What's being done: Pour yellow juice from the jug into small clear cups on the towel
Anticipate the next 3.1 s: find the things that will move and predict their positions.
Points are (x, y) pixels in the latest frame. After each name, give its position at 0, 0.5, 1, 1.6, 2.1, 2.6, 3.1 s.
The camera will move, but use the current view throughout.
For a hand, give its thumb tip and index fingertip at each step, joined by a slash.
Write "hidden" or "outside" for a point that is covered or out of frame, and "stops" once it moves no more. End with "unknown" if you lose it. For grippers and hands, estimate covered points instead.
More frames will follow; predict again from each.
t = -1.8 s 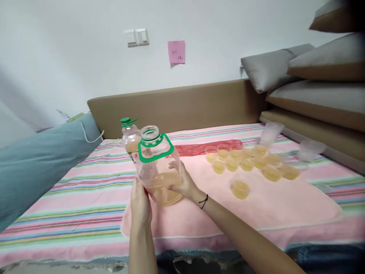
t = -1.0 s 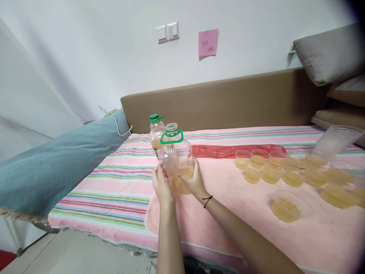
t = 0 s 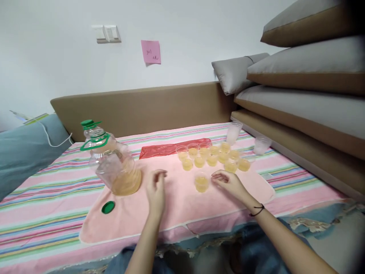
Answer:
small clear plastic cup: (201, 183) (200, 182) (215, 168) stops
left hand: (161, 177)/(162, 174) (206, 185)/(190, 169) (220, 171)/(203, 156) (222, 169)/(207, 158) (222, 169)/(208, 158) (219, 171)/(209, 159) (219, 170)/(209, 159)
right hand: (212, 180)/(212, 179) (216, 187)/(210, 180) (229, 173)/(226, 170) (228, 173)/(223, 168) stops

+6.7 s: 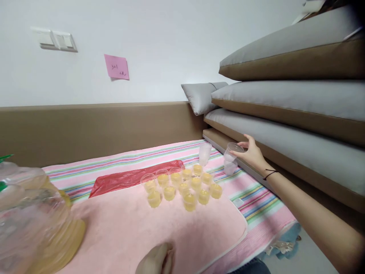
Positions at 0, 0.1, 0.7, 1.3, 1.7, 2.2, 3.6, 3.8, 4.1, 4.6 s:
large open juice jug with green handle: (31, 225) (31, 225) (31, 225) (31, 225) (31, 225) (31, 225) (31, 225) (27, 243) (34, 237) outside
small clear plastic cup: (232, 153) (224, 153) (139, 259) (148, 253) (151, 258) (151, 258) hidden hidden hidden hidden
right hand: (230, 151)/(244, 135) (222, 156)/(234, 132) (146, 265)/(152, 205) (155, 250)/(160, 208) (158, 254)/(165, 211) (156, 254)/(163, 213) outside outside/(41, 195) outside/(56, 216) outside/(25, 214)

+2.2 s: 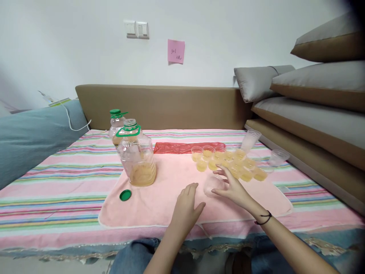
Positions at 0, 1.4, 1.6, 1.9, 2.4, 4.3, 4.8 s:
large open juice jug with green handle: (137, 155) (137, 155) (138, 159) (138, 159) (139, 148) (297, 247) (297, 248)
left hand: (202, 203)/(199, 185) (113, 167)/(116, 163) (118, 164)/(127, 162) unknown
right hand: (212, 189)/(215, 168) (133, 146)/(131, 126) (136, 165)/(147, 133) (135, 174)/(146, 152) (134, 162)/(147, 139) (312, 240)/(277, 209) unknown

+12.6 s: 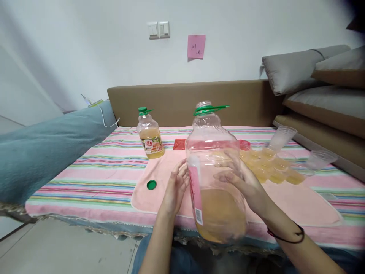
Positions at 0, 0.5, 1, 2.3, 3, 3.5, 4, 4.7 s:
large open juice jug with green handle: (215, 179) (175, 152) (162, 153) (157, 147) stops
small clear plastic cup: (232, 186) (232, 186) (232, 186) (233, 183) (245, 169) (242, 166) (240, 168) (238, 168)
left hand: (174, 169)/(186, 160) (152, 171)/(155, 167) unknown
right hand: (223, 171)/(222, 153) (176, 158)/(190, 141) (163, 159)/(175, 142) (251, 185)/(246, 185) (261, 176)/(256, 172) (258, 174)/(253, 169) (257, 173)/(252, 170) (284, 172)/(275, 178)

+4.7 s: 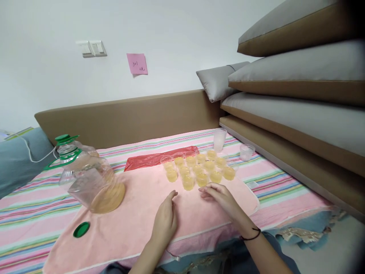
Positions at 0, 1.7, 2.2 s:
right hand: (204, 186)/(202, 191) (244, 151)/(253, 140) (244, 152)/(252, 138)

